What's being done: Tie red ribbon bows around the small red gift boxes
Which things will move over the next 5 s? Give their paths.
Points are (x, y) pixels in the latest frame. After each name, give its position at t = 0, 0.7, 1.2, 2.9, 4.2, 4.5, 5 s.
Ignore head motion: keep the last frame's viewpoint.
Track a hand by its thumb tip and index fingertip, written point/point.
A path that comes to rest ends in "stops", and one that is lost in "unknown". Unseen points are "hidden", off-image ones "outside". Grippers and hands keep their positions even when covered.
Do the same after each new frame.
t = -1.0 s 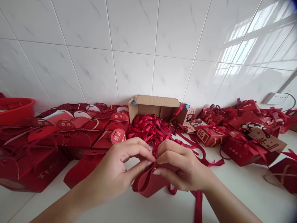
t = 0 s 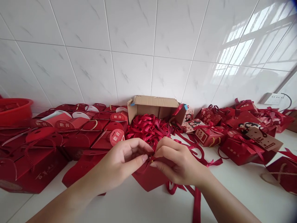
plain red tapered gift box: (150, 177) (154, 172) (150, 160) (170, 154) (204, 118) stops
small red gift box with gold lettering: (83, 168) (83, 168) (83, 168) (83, 168) hidden (126, 180) (132, 183)
red satin ribbon: (172, 188) (172, 188) (172, 188) hidden (171, 181) (170, 176) (164, 172)
left hand: (149, 154)/(153, 154) (150, 148)/(156, 147) (145, 161)/(158, 153) (128, 140)/(128, 115) unknown
right hand: (155, 163)/(157, 166) (157, 152)/(156, 151) (164, 153)/(163, 159) (179, 129)/(181, 133) (149, 163)/(149, 162) (154, 146)/(153, 149) (156, 163)/(161, 167)

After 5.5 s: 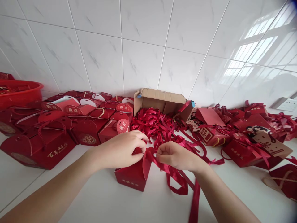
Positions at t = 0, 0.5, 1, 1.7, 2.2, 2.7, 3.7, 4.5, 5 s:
small red gift box with gold lettering: (135, 171) (134, 171) (142, 166) (152, 174) (154, 174) (154, 174) (157, 187) stops
red satin ribbon: (170, 172) (156, 176) (207, 148) (173, 175) (144, 139) (134, 193) (171, 167) (169, 164) (171, 159)
left hand: (143, 152)/(138, 163) (146, 140)/(144, 146) (138, 146)/(131, 152) (150, 145)/(147, 152) (132, 123)/(131, 127) (149, 153)/(147, 149) (150, 168)/(130, 180) (135, 196)/(138, 191) (140, 171)/(140, 163)
right hand: (160, 160)/(165, 165) (155, 144)/(153, 149) (264, 114)/(261, 120) (151, 148)/(153, 154) (159, 142)/(158, 143) (171, 180)/(172, 179) (184, 169)/(183, 179) (178, 165)/(171, 170) (193, 154)/(195, 155)

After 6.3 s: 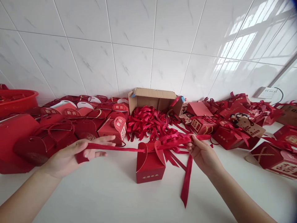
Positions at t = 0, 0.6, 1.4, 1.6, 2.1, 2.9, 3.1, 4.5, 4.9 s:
small red gift box with gold lettering: (150, 164) (150, 164) (150, 164) (150, 164) (148, 166) (144, 166) (143, 169) (148, 174) (150, 168)
red satin ribbon: (135, 150) (159, 147) (135, 144) (133, 138) (139, 123) (135, 124) (133, 128) (151, 131) (149, 158)
right hand: (192, 136)/(190, 136) (193, 146)/(191, 143) (209, 126)/(207, 124) (203, 113)/(202, 117) (178, 91)/(172, 98) (180, 88)/(177, 90) (180, 89)/(184, 92) (184, 127)/(176, 127) (203, 160)/(203, 160)

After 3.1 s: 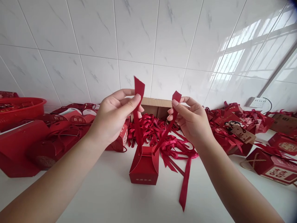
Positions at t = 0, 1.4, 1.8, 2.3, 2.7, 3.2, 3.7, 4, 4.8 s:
small red gift box with gold lettering: (144, 167) (148, 175) (150, 173) (149, 174) (150, 172) (150, 173) (151, 174) stops
red satin ribbon: (138, 131) (152, 134) (149, 161) (151, 163) (152, 162) (153, 162) (162, 161) (160, 156) (148, 159)
left hand: (142, 97)/(142, 96) (137, 125)/(131, 102) (110, 161)/(115, 157) (148, 164)/(148, 153) (148, 164)/(140, 156) (149, 163)/(143, 163) (151, 164)/(144, 149) (154, 153)/(151, 140) (144, 158)/(137, 167)
right hand: (174, 102)/(177, 103) (179, 132)/(172, 132) (199, 164)/(199, 164) (154, 174)/(149, 154) (161, 163)/(162, 150) (165, 163)/(172, 173) (175, 155)/(175, 168) (166, 158)/(164, 154) (153, 160)/(153, 164)

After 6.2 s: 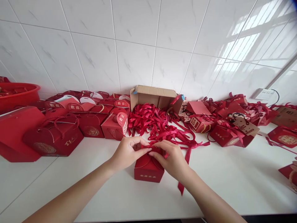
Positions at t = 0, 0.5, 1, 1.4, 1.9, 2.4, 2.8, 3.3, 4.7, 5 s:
small red gift box with gold lettering: (149, 166) (146, 168) (145, 175) (147, 176) (148, 174) (148, 174) (148, 173) (148, 174) (150, 172) (150, 171)
red satin ribbon: (152, 147) (151, 143) (150, 158) (150, 159) (148, 161) (147, 163) (150, 164) (150, 165) (154, 160) (154, 159)
left hand: (150, 148)/(149, 149) (148, 144)/(146, 142) (145, 153)/(149, 155) (144, 155)/(149, 158) (140, 152)/(145, 155) (136, 161)/(141, 160) (146, 163)/(140, 161) (154, 156)/(144, 160) (154, 159)/(152, 158) (154, 159)/(145, 157)
right hand: (151, 152)/(150, 150) (148, 150)/(147, 156) (158, 160)/(150, 155) (158, 159)/(150, 144) (158, 161)/(144, 165) (157, 165)/(145, 171) (157, 165)/(146, 171) (157, 164)/(146, 172) (171, 155)/(168, 163) (172, 154)/(170, 162)

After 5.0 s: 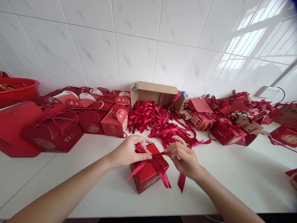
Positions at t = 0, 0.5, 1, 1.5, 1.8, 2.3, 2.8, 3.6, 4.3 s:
small red gift box with gold lettering: (148, 169) (147, 168) (266, 152) stops
red satin ribbon: (153, 157) (274, 142) (274, 142) (274, 142) (274, 142) (274, 142) (274, 142) (274, 142) hidden
red gift box with double-happiness panel: (115, 122) (115, 122) (115, 122) (117, 122) (120, 132) (134, 154) (135, 152) (141, 165) (138, 164)
red satin ribbon: (182, 180) (182, 180) (182, 180) (182, 180) (188, 156) (189, 155) (186, 146) (171, 156) (180, 149)
left hand: (154, 157)/(144, 155) (133, 129)/(138, 130) (113, 128)/(110, 117) (112, 125)/(112, 122) (109, 132)/(112, 121) (125, 145)/(138, 142) (133, 119)/(132, 116) (142, 153)/(147, 149) (137, 141)/(138, 147)
right hand: (171, 152)/(170, 160) (158, 183)/(157, 135) (231, 152)/(276, 145) (191, 176)/(173, 168) (183, 175)/(176, 176) (183, 175)/(180, 180) (193, 153)/(193, 150) (164, 159)/(164, 161) (145, 152)/(143, 141)

